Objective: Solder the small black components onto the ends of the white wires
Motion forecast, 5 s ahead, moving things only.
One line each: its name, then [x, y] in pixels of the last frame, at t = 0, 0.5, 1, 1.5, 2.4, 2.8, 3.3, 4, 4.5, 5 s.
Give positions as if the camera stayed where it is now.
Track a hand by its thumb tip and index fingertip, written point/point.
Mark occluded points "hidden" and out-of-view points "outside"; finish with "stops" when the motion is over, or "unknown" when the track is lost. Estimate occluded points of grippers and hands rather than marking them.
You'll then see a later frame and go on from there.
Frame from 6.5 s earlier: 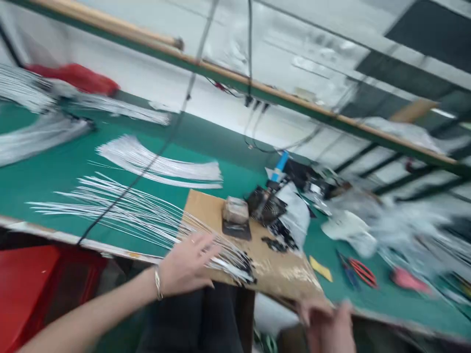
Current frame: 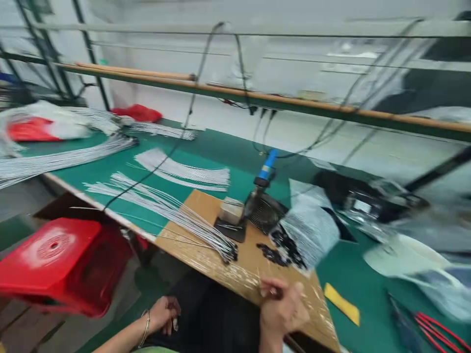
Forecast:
bundle of white wires with black ends: [169, 209] [169, 209] [173, 213] [178, 218] [165, 201] [160, 204] [154, 207] stops
thin solder wire: hidden [271, 281] [241, 262] hidden hidden [270, 265] [272, 267] [268, 263] [267, 263] [277, 272]
left hand: [192, 314]/[187, 320] [170, 248]/[171, 244] [154, 230]/[157, 224] [159, 207]/[158, 201] [209, 229]/[211, 219] [210, 205]/[209, 200] [207, 186]/[205, 187] [212, 177]/[211, 179] [211, 179]/[210, 181] [211, 180]/[209, 183]

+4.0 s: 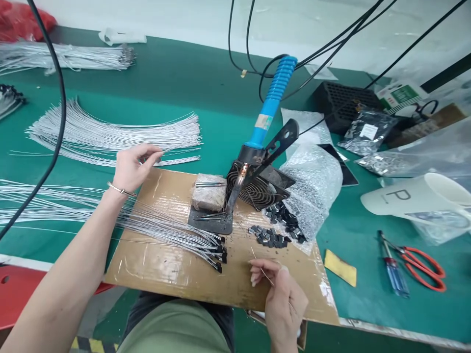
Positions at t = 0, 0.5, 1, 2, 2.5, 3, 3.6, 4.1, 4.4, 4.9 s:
pair of white wires: [110, 165] [112, 168] [98, 169] [113, 218] [109, 215] [143, 213] [150, 208] stops
thin solder wire: [262, 269] [261, 271] [275, 279] [254, 292] [250, 290] [259, 250] [266, 275] [257, 256] stops
left hand: [161, 154]/[162, 153] [163, 155]/[162, 156] [158, 164]/[157, 168] [162, 254]/[160, 259] [193, 262]/[198, 258] [220, 245]/[217, 254] [221, 238]/[218, 245] [220, 237]/[218, 243] [221, 235]/[218, 243] [220, 237]/[217, 246]
right hand: [279, 269]/[253, 265] [277, 268]/[251, 266] [295, 275]/[258, 268] [213, 270]/[216, 280] [220, 269]/[221, 279] [256, 245]/[240, 249] [252, 252]/[218, 273] [230, 238]/[224, 233] [229, 238]/[224, 235] [231, 239]/[224, 239]

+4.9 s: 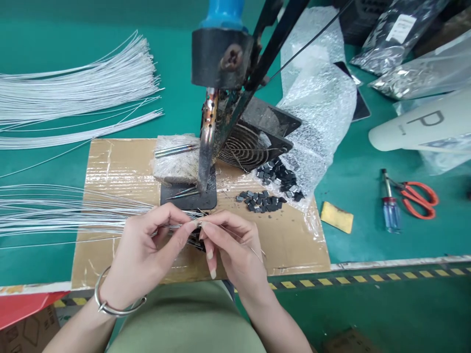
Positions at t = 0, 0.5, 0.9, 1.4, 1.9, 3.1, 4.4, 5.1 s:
thin solder wire: [239, 239] [239, 238] [237, 240] [233, 237] [233, 238] [243, 238] [236, 242] [259, 234]
left hand: [193, 225]/[191, 235] [192, 221]/[191, 230] [189, 221]/[190, 229] [188, 220]/[189, 227] [188, 216]/[186, 224] [189, 221]/[189, 229] [188, 221]/[187, 226] [185, 217]/[184, 222]
right hand: [205, 226]/[198, 227] [206, 223]/[196, 226] [204, 221]/[198, 226] [205, 219]/[197, 226] [203, 221]/[196, 219] [203, 223]/[199, 228] [204, 223]/[197, 225] [231, 208]/[226, 201]

